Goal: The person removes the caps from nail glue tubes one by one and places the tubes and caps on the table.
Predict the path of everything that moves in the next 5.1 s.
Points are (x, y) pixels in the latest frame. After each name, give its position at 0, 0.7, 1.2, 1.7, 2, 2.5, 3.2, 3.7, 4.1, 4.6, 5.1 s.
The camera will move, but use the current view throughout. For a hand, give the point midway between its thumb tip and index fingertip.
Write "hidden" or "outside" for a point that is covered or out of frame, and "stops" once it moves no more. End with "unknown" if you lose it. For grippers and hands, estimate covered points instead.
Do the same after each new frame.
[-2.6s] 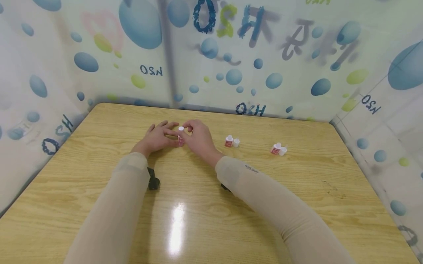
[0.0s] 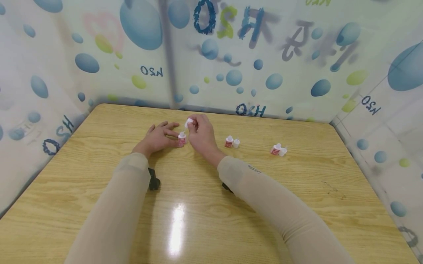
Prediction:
white nail glue cap with brush: (189, 122) (191, 119) (187, 121) (188, 125) (187, 127) (187, 128) (190, 133) (190, 137) stops
right hand: (185, 121) (187, 115) (183, 121) (182, 124) (180, 127) (181, 128) (185, 135) (186, 140) stops

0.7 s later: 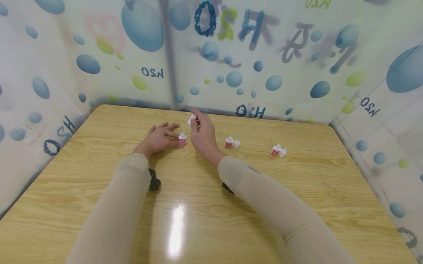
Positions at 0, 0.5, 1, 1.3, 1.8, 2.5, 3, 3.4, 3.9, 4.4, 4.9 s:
white nail glue cap with brush: (192, 120) (187, 121) (189, 126) (187, 128) (188, 129) (191, 134) (190, 138) stops
right hand: (187, 116) (184, 122) (183, 125) (181, 128) (181, 129) (186, 136) (186, 141) stops

